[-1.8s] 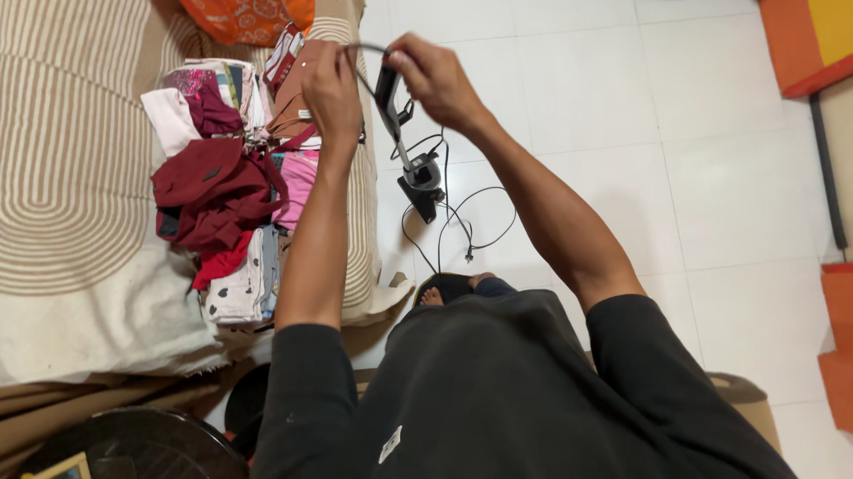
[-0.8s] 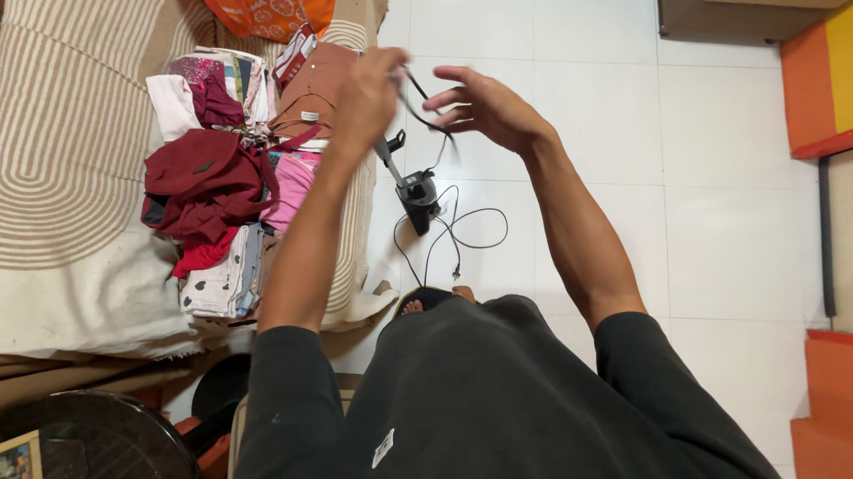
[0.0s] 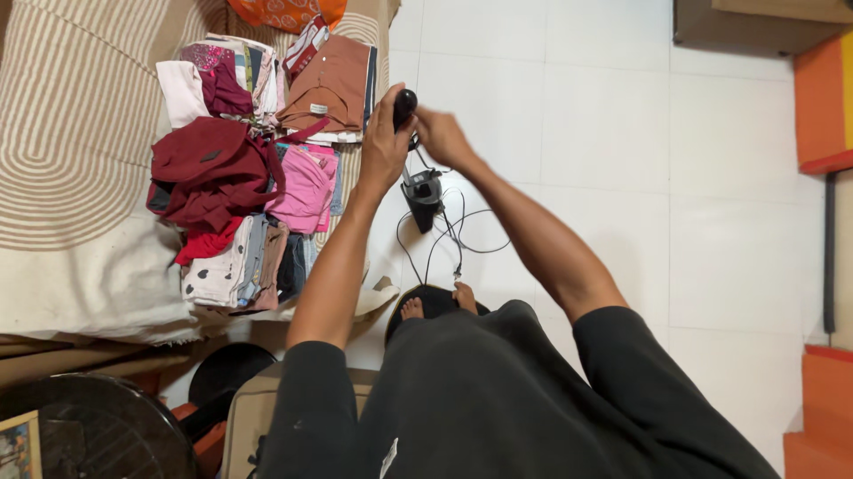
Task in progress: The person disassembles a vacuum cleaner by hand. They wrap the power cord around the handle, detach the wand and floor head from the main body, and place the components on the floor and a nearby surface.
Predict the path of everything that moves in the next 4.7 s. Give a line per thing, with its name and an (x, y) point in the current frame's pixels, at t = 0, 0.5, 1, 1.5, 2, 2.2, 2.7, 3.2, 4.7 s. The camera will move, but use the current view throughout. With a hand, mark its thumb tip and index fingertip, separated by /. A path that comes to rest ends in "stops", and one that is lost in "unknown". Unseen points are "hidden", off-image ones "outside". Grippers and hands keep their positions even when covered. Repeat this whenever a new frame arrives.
black stick vacuum cleaner: (416, 180) (421, 160) (420, 162) (441, 184) (530, 205) (538, 218) (524, 229) (532, 246) (530, 251)
black power cord: (453, 220) (456, 213) (456, 213) (464, 226) (533, 240) (536, 252) (523, 252) (532, 243) (544, 237)
left hand: (413, 120)/(399, 86) (410, 109)/(390, 90) (403, 126)/(385, 113) (438, 178)/(429, 172) (528, 201)/(523, 198) (538, 199)/(530, 200) (528, 207)/(523, 208) (538, 232)/(532, 222) (534, 223)/(538, 219)
right hand: (410, 116)/(406, 106) (457, 197)/(451, 198) (460, 208)/(454, 215) (467, 231)/(463, 238) (541, 241)/(536, 251) (541, 241)/(532, 251) (531, 236)/(519, 239) (537, 251)/(529, 252) (550, 218)/(549, 213)

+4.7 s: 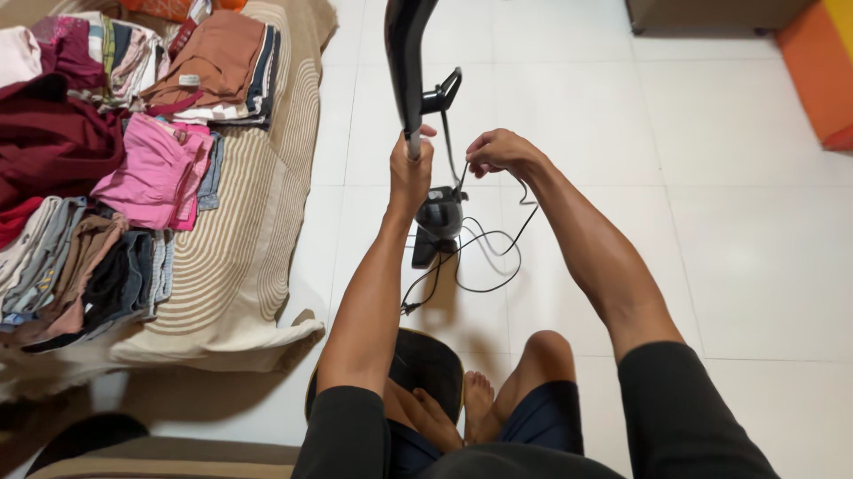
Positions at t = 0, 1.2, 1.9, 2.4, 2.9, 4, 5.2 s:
black stick vacuum cleaner: (429, 193) (431, 194) (432, 186) (442, 185) (452, 194) (427, 191) (443, 190)
black power cord: (469, 193) (469, 193) (459, 203) (471, 183) (482, 149) (456, 185) (464, 193)
left hand: (424, 140)/(433, 136) (421, 139)/(430, 134) (416, 139)/(423, 133) (432, 142)/(437, 135) (443, 143)/(450, 139) (416, 144)/(425, 140) (433, 151)/(442, 150)
right hand: (470, 159)/(471, 156) (475, 174)/(458, 163) (468, 219)/(462, 226) (476, 176)/(495, 181) (497, 85)/(502, 93) (465, 206)/(452, 207) (471, 203)/(489, 204)

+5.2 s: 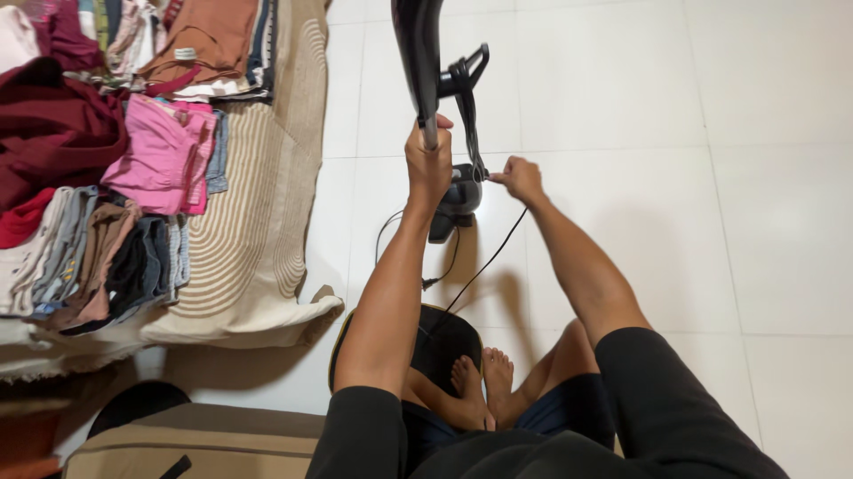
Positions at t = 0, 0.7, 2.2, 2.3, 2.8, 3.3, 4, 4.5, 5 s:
black stick vacuum cleaner: (453, 173) (457, 179) (446, 182) (442, 180) (439, 168) (440, 168) (451, 169) (466, 186) (470, 194)
black power cord: (480, 166) (484, 150) (471, 165) (465, 162) (457, 157) (450, 149) (466, 138) (489, 148) (499, 142)
left hand: (440, 130)/(451, 128) (441, 137)/(450, 135) (425, 133)/(434, 128) (419, 133)/(428, 128) (410, 121)/(419, 120) (411, 125)/(417, 123) (432, 137)/(441, 133) (449, 147)/(457, 143) (456, 157)/(465, 156)
right hand: (488, 177)/(507, 178) (503, 118)/(510, 112) (496, 197)/(482, 202) (496, 207)/(485, 213) (491, 193)/(484, 191) (476, 180)/(472, 179) (472, 150)/(495, 146) (510, 134)/(520, 145) (542, 81)/(538, 103)

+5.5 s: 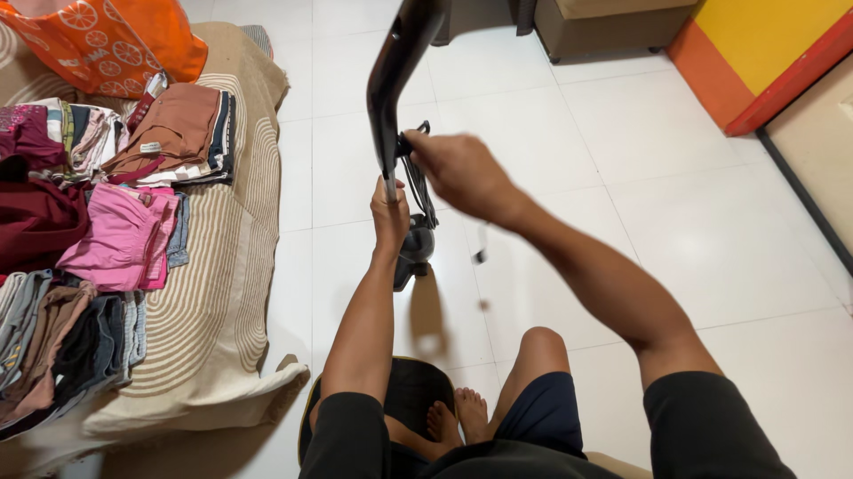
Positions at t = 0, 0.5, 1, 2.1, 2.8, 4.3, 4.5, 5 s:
black stick vacuum cleaner: (413, 224) (406, 221) (399, 214) (399, 211) (402, 209) (398, 214) (395, 215) (393, 226)
black power cord: (420, 184) (410, 177) (397, 178) (395, 183) (406, 175) (396, 168) (391, 173) (390, 191)
left hand: (394, 192)/(402, 188) (386, 187)/(394, 185) (374, 183)/(382, 180) (378, 181)/(382, 179) (384, 182)/(391, 179) (379, 176)/(385, 173) (370, 175)/(376, 174) (366, 194)/(373, 191)
right hand: (411, 160)/(401, 149) (431, 212)/(425, 218) (438, 235)/(430, 236) (429, 225)/(429, 225) (423, 189)/(420, 184) (408, 220)/(410, 213) (427, 241)/(428, 213) (450, 244)/(448, 232)

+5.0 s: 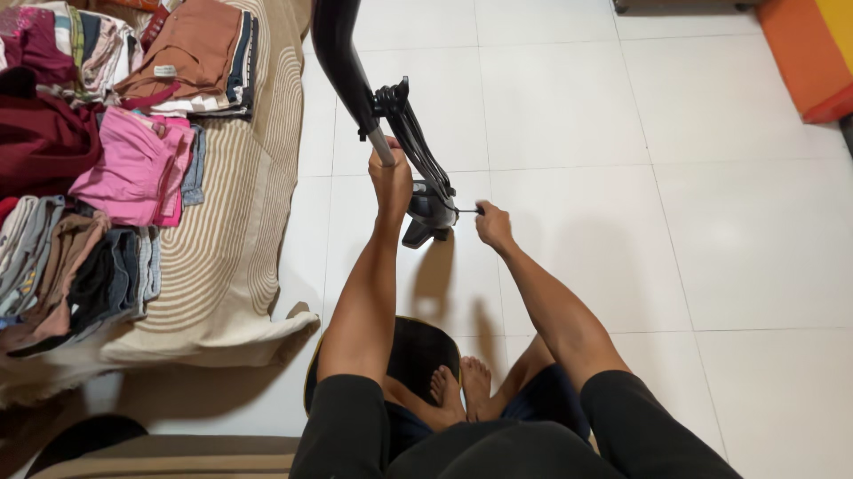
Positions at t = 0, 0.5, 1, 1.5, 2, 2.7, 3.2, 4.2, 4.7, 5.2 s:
black stick vacuum cleaner: (421, 193) (421, 229) (405, 233) (390, 219) (412, 222) (442, 242) (440, 171) (451, 119) (560, 20) outside
black power cord: (420, 149) (438, 158) (407, 168) (378, 152) (411, 148) (468, 142) (474, 52) (469, 103) (587, 3) outside
left hand: (396, 154)/(403, 151) (418, 171)/(426, 174) (395, 180)/(408, 180) (378, 165)/(383, 169) (397, 169)/(404, 168) (443, 191)/(446, 181) (415, 110)/(423, 101) (475, 13)/(471, 16) outside outside
right hand: (477, 214)/(476, 200) (465, 220)/(468, 213) (461, 217)/(454, 210) (428, 225)/(428, 186) (442, 194)/(448, 167) (417, 193)/(451, 174) (427, 117)/(452, 94) (467, 32)/(456, 41) outside outside

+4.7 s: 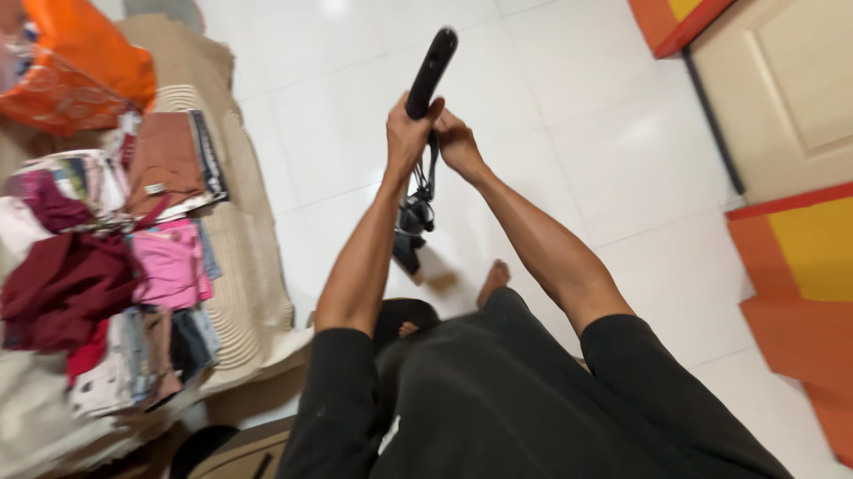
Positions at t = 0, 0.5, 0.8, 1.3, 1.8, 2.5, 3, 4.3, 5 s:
black stick vacuum cleaner: (416, 193) (492, 107) (509, 47) outside outside outside outside outside outside
black power cord: (429, 166) (507, 96) (526, 48) outside outside outside outside outside outside
left hand: (440, 98)/(429, 105) (519, 15)/(510, 7) outside outside outside outside outside outside outside
right hand: (434, 116)/(426, 117) (505, 59)/(513, 56) (537, 28)/(539, 21) outside outside outside outside outside outside

